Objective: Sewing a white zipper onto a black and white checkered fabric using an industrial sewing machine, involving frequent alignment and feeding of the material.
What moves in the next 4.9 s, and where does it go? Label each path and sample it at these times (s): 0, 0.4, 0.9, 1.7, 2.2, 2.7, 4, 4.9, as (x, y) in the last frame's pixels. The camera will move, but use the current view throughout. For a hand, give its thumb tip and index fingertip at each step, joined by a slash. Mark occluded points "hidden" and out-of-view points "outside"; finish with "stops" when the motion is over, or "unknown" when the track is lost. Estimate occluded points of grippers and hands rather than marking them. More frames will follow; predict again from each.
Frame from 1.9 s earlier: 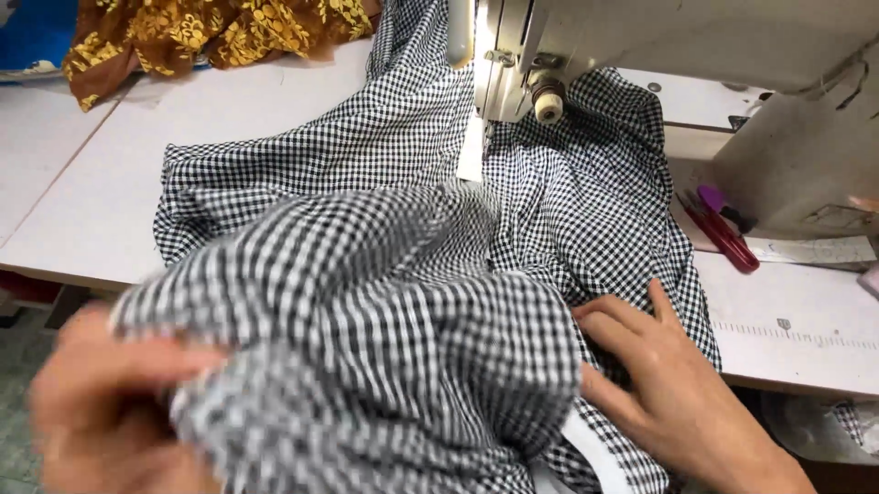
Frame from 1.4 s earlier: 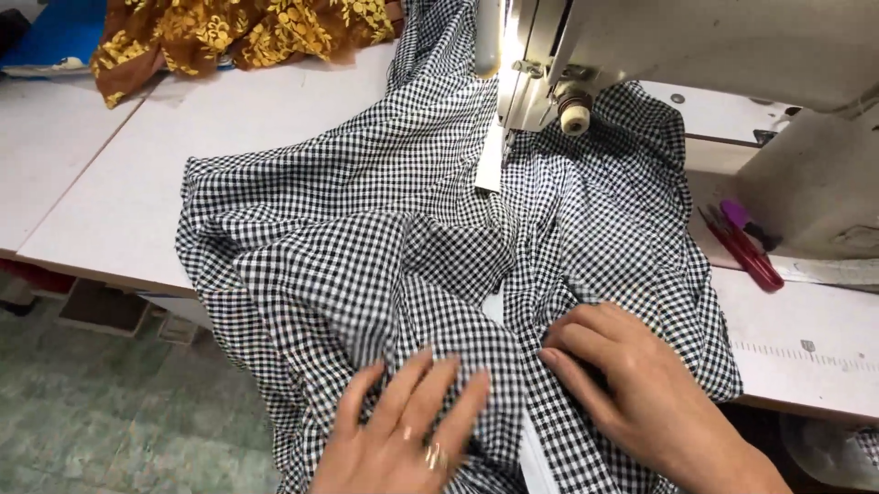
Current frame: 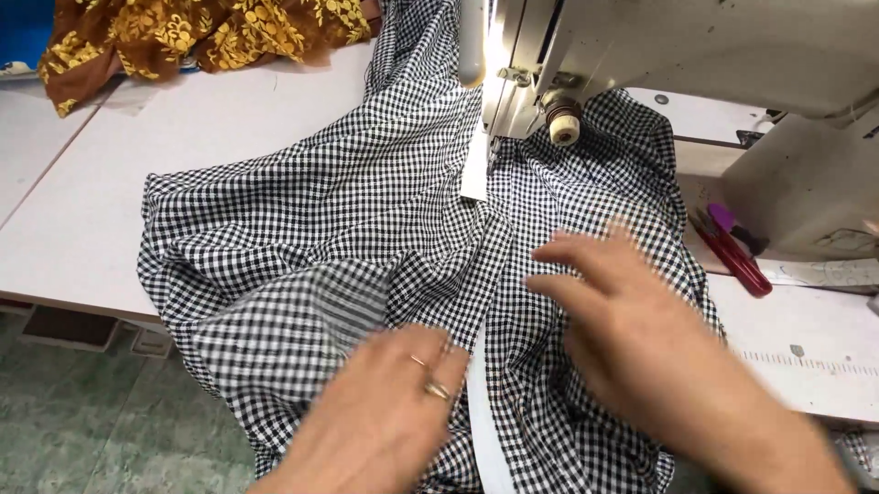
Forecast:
black and white checkered garment with zipper: (433, 274) (440, 270) (441, 267) (441, 272) (436, 265) (439, 260) stops
left hand: (448, 392)/(459, 372) (374, 372)/(416, 368) (421, 343)/(415, 335) (411, 371)/(402, 365) (486, 418)/(461, 387) (451, 371)/(471, 349) (491, 378)/(480, 348) (384, 246)/(366, 203)
right hand: (577, 329)/(520, 288) (505, 375)/(498, 297) (491, 329)/(494, 281) (473, 307)/(477, 297) (512, 408)/(524, 417) (510, 316)/(515, 259) (519, 307)/(518, 258) (530, 311)/(498, 283)

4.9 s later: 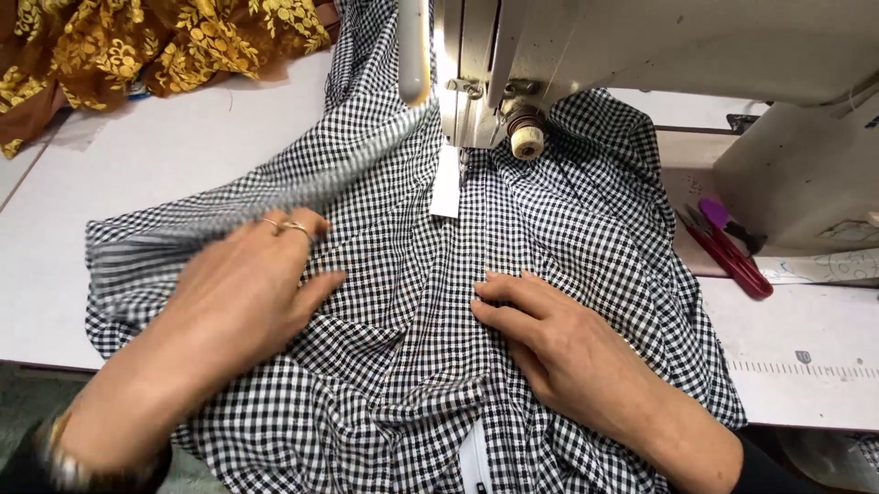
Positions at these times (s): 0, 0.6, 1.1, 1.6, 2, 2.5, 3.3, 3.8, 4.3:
black and white checkered garment with zipper: (409, 285) (446, 292) (409, 241) (405, 241) (400, 240) (402, 239) (410, 316) (413, 321) (419, 313)
white paper guide strip: (446, 182) (446, 182) (446, 182) (446, 182) (446, 182) (446, 182) (442, 191) (442, 203) (447, 216)
left hand: (341, 276)/(322, 229) (391, 263)/(399, 261) (478, 324)/(479, 263) (477, 327)/(476, 267) (476, 327)/(473, 273) (458, 315)/(465, 280) (438, 232)/(438, 243) (432, 238)/(431, 258) (423, 244)/(441, 231)
right hand: (505, 336)/(469, 307) (508, 339)/(470, 311) (513, 268)/(466, 254) (483, 215)/(467, 199) (467, 265)/(463, 214) (466, 274)/(461, 213) (468, 280)/(466, 218) (468, 277)/(464, 210) (467, 274)/(463, 209)

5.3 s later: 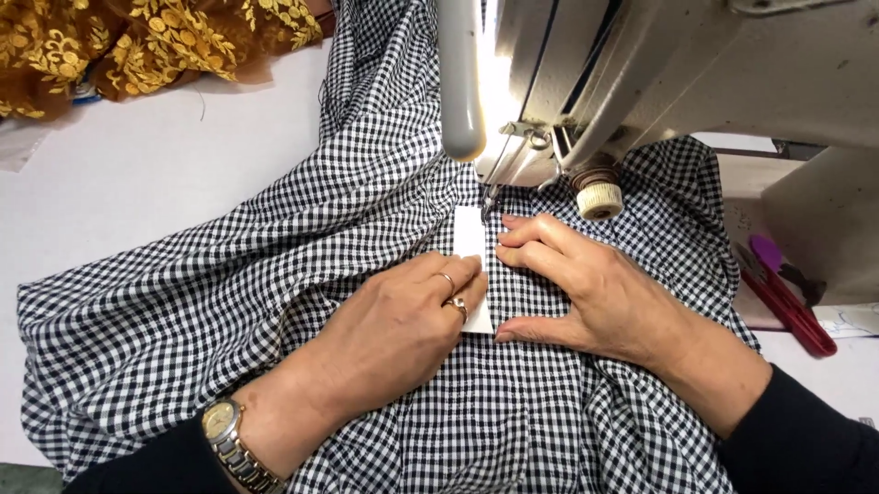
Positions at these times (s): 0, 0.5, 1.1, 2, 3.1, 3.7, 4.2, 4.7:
black and white checkered garment with zipper: (450, 377) (446, 362) (448, 363) (449, 357) (451, 324) (443, 359) (459, 359) (465, 354)
white paper guide strip: (472, 261) (468, 246) (470, 245) (471, 245) (480, 227) stops
left hand: (466, 306)/(484, 273) (466, 286)/(473, 269) (463, 300)/(481, 269) (476, 286)/(476, 279) (438, 275)/(450, 251) (243, 269)/(285, 189) outside/(516, 425) (483, 455)/(479, 430)
right hand: (500, 343)/(496, 261) (499, 330)/(494, 249) (503, 325)/(497, 243) (501, 322)/(508, 277) (509, 273)/(513, 236) (528, 289)/(517, 247) (556, 477)/(545, 434) (561, 477)/(542, 426)

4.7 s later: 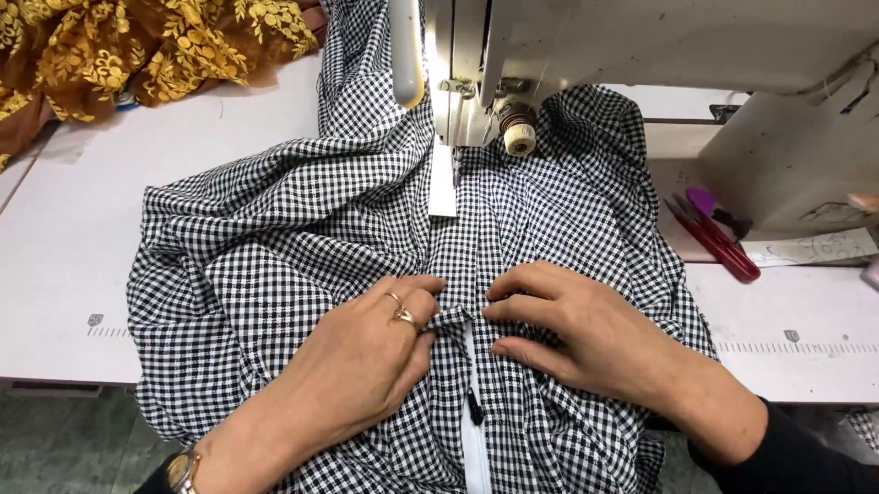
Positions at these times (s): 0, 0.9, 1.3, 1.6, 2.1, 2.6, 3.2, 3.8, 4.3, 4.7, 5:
black and white checkered garment with zipper: (416, 261) (414, 270) (413, 266) (415, 263) (418, 263) (417, 265) (417, 261) (410, 236) (402, 234) (398, 220) (395, 215)
left hand: (431, 336)/(429, 320) (467, 428)/(466, 395) (418, 347)/(423, 306) (413, 323)/(414, 311) (434, 353)/(429, 337) (434, 361)/(437, 341) (436, 367)/(442, 346) (465, 339)/(473, 285) (461, 335)/(468, 284) (454, 281)/(429, 274) (426, 265)/(443, 231)
right hand: (494, 352)/(482, 319) (518, 356)/(558, 341) (485, 364)/(480, 322) (499, 350)/(489, 311) (503, 350)/(482, 313) (504, 348)/(482, 313) (491, 329)/(465, 293) (501, 252)/(466, 234) (461, 260)/(454, 224) stops

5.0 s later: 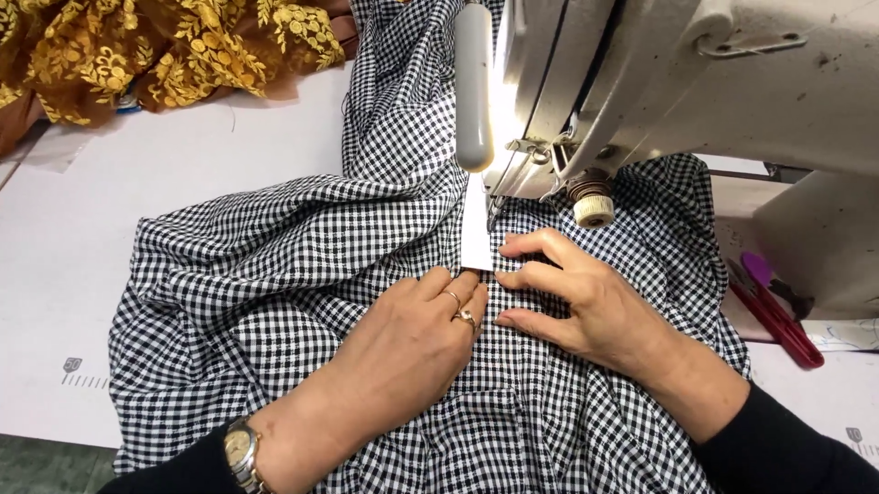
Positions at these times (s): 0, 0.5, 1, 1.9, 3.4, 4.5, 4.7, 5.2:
black and white checkered garment with zipper: (429, 265) (465, 336) (461, 338) (453, 336) (430, 263) stops
white paper guide strip: (475, 225) (473, 221) (475, 223) (471, 220) (474, 263) (477, 263) (481, 260) (478, 273)
left hand: (461, 325)/(481, 287) (448, 286)/(467, 275) (461, 277)/(463, 275) (462, 270)/(461, 273) (472, 308)/(467, 321) (481, 297)/(488, 300) (477, 295)/(491, 291) (464, 318)/(479, 306)

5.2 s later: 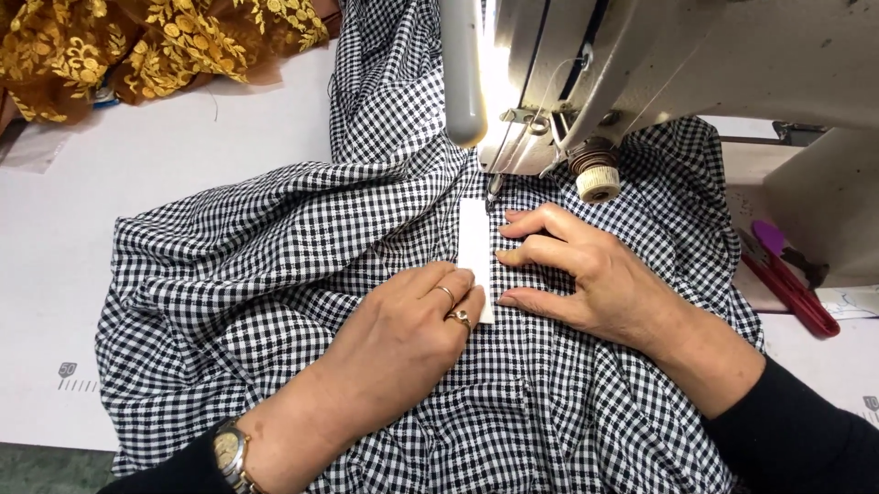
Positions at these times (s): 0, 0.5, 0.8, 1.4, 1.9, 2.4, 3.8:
black and white checkered garment with zipper: (429, 254) (428, 253) (427, 250) (422, 235) (455, 359) (446, 338) (453, 426)
white paper guide strip: (475, 258) (475, 258) (474, 255) (470, 245) (467, 226) (464, 221) (481, 279)
left hand: (463, 306)/(478, 292) (471, 308)/(481, 293) (469, 311)/(481, 293) (496, 338)/(489, 277) (494, 309)/(491, 258) (490, 289)/(494, 240) outside
right hand: (507, 306)/(498, 267) (505, 310)/(502, 248) (509, 310)/(508, 266) (505, 305)/(505, 266) (510, 276)/(508, 234) (506, 256)/(505, 215) outside/(675, 445)

